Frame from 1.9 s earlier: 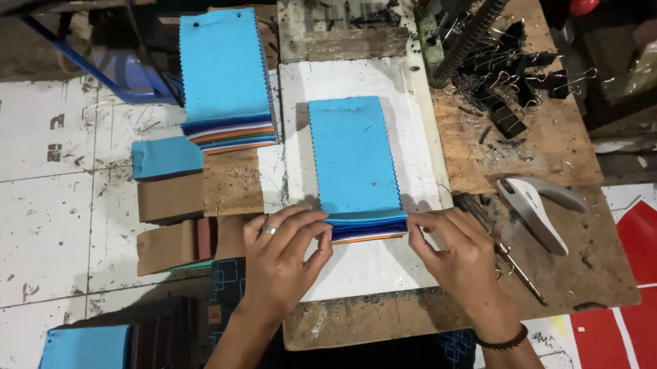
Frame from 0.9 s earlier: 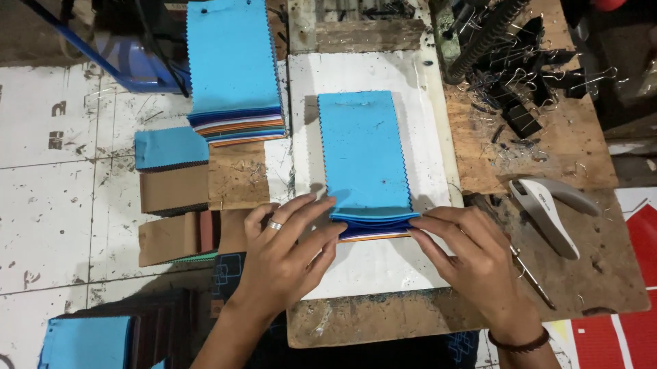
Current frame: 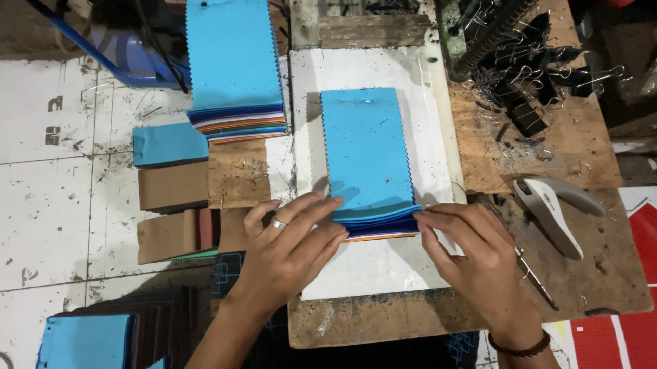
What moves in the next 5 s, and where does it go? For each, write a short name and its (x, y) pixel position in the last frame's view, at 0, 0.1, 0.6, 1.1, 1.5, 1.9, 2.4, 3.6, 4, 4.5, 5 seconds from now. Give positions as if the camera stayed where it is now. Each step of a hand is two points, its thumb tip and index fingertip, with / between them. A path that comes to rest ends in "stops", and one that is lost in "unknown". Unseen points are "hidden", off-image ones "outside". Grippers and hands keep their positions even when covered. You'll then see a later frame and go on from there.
blue-topped fabric swatch stack: (368, 161) (367, 160) (368, 161) (368, 162) (366, 161) (368, 162) (371, 163) (368, 174) (367, 171) (371, 165) (367, 169)
left hand: (347, 226)/(338, 232) (341, 221)/(341, 225) (340, 242)/(334, 239) (335, 240)/(338, 238) (345, 237)/(339, 235) (345, 222)/(340, 222) (351, 236)/(351, 229) (338, 242)/(336, 241) (343, 254)/(343, 234) (382, 224)/(339, 176) (299, 210)/(296, 171)
right hand: (421, 227)/(422, 214) (420, 225)/(424, 218) (425, 237)/(431, 221) (417, 237)/(415, 218) (414, 227)/(415, 208) (408, 232)/(414, 211) (422, 226)/(406, 231) (411, 241)/(411, 230) (411, 246)/(405, 227) (422, 203)/(424, 180) (420, 217)/(427, 177)

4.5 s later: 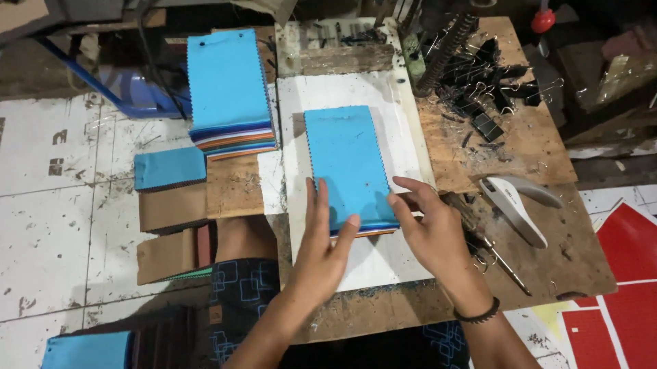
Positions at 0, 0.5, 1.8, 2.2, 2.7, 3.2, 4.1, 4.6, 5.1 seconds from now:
left hand: (357, 214)/(321, 179) (285, 202)/(285, 177) (327, 123)/(299, 111) (305, 122)/(286, 112) (286, 142)/(290, 117) (315, 249)/(304, 204) (324, 257)/(321, 245) (323, 248)/(326, 247) (323, 249)/(326, 243)
right hand: (394, 200)/(396, 180) (392, 210)/(397, 176) (366, 130)/(381, 104) (395, 120)/(395, 98) (405, 126)/(394, 106) (423, 198)/(412, 165) (360, 246)/(353, 219) (352, 229)/(351, 218) (350, 234)/(348, 220)

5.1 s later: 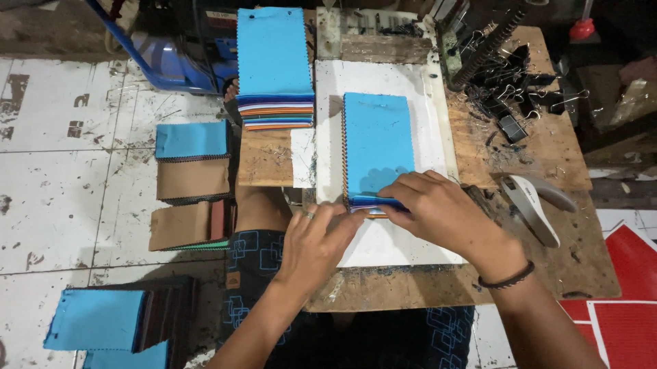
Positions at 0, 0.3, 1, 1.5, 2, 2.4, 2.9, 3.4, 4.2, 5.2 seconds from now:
black binder clip: (486, 238) (486, 238) (486, 238) hidden hidden hidden (445, 239) (374, 232) (362, 237) (360, 221)
left hand: (357, 222)/(360, 216) (353, 219)/(355, 216) (342, 218)/(340, 210) (347, 216)/(344, 207) (345, 200)/(354, 221) (369, 202)/(360, 223) (371, 217)/(349, 205) (369, 239)/(349, 207) (365, 196)/(354, 220) (367, 198)/(337, 216)
right hand: (384, 210)/(382, 198) (390, 177)/(392, 162) (371, 216)/(370, 191) (375, 207)/(374, 189) (376, 202)/(379, 186) (448, 220)/(460, 197) (467, 264)/(450, 272) (389, 257)/(380, 268) (368, 261)/(368, 286) (361, 243)/(368, 271)

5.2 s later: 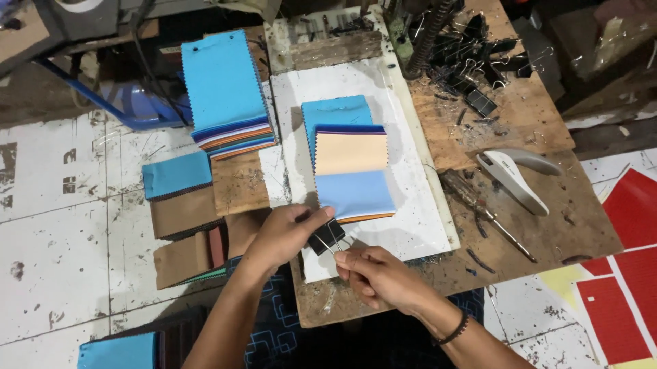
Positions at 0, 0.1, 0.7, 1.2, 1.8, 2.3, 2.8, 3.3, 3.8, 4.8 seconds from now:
blue-topped fabric swatch stack: (349, 159) (348, 159) (349, 160) (346, 159) (343, 158) (343, 158) (341, 165) (342, 164) (344, 173) (354, 171)
black binder clip: (325, 236) (327, 235) (365, 213) (357, 212) (366, 230) stops
grey and white stapler: (514, 175) (514, 175) (514, 175) (514, 175) (514, 175) (514, 175) (514, 175) (511, 168) (507, 160) (454, 140)
left hand: (335, 208)/(309, 231) (334, 207)/(303, 228) (335, 209)/(331, 226) (332, 213)/(322, 233) (331, 157)/(301, 132) (323, 176)/(319, 156) (329, 201)/(318, 168) (337, 203)/(301, 176) (347, 225)/(312, 188) (357, 225)/(340, 201)
right hand: (335, 255)/(348, 282) (337, 254)/(360, 287) (374, 234)/(377, 258) (362, 231)/(360, 260) (375, 145)/(389, 119) (373, 171)/(377, 148) (373, 178)/(380, 155) (497, 151)/(478, 124) (535, 172)/(509, 140) (455, 125)/(447, 108)

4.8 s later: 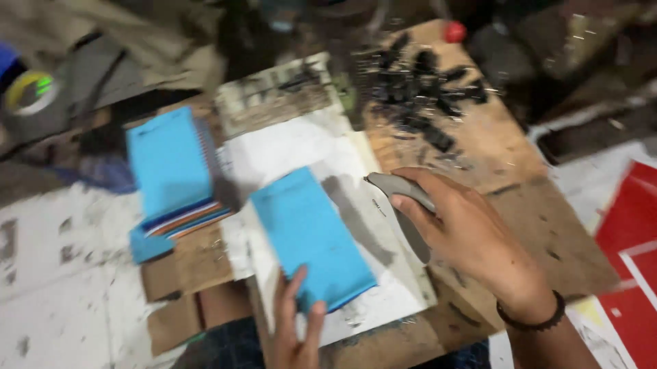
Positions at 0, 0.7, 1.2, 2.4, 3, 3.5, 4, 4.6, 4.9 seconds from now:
blue-topped fabric swatch stack: (313, 240) (299, 256) (310, 251) (319, 247) (318, 245) (320, 244) (309, 246) (295, 248) (295, 250)
grey and white stapler: (403, 208) (285, 226) (283, 224) (285, 225) (283, 223) (402, 213) (277, 223) (269, 230) (287, 241)
left hand: (319, 303)/(303, 272) (276, 295)/(273, 271) (253, 221)/(258, 206) (256, 222)/(268, 215) (253, 220)/(266, 213) (258, 223)/(260, 207) (254, 225)/(250, 203) (253, 229)/(252, 211) (250, 234)/(243, 228)
right hand: (396, 199)/(393, 172) (281, 233)/(276, 204) (281, 228)/(276, 207) (281, 232)/(277, 207) (284, 235)/(275, 208) (394, 209)/(394, 190) (275, 235)/(269, 204) (272, 243)/(260, 210) (281, 244)/(277, 220)

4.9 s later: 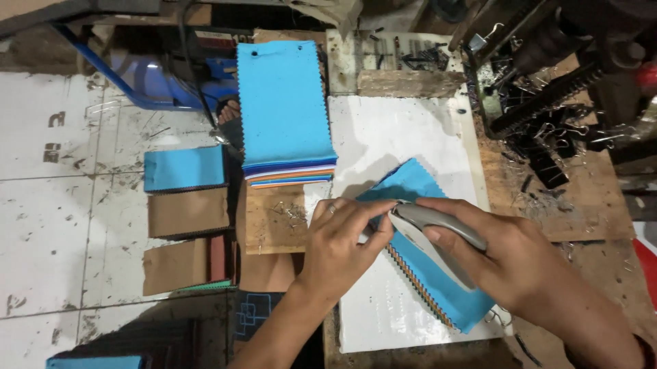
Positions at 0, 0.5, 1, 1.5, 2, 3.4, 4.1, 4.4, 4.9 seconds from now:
blue-topped fabric swatch stack: (434, 246) (434, 246) (432, 247) (432, 251) (439, 249) (450, 250) (451, 250) (447, 248) (443, 251)
grey and white stapler: (437, 235) (430, 240) (417, 210) (415, 212) (408, 215) (419, 207) (417, 215) (411, 217) (404, 214)
left hand: (386, 213)/(392, 205) (318, 216)/(315, 209) (373, 206)/(373, 184) (375, 209)/(379, 184) (376, 206)/(377, 190) (369, 191)/(376, 189) stops
right hand: (435, 237)/(415, 206) (422, 237)/(402, 214) (409, 219)/(405, 187) (406, 216)/(408, 199) (405, 231)/(404, 194) (414, 210)/(401, 195) (419, 221)/(400, 198) (414, 227)/(405, 209) (401, 228)/(402, 192)

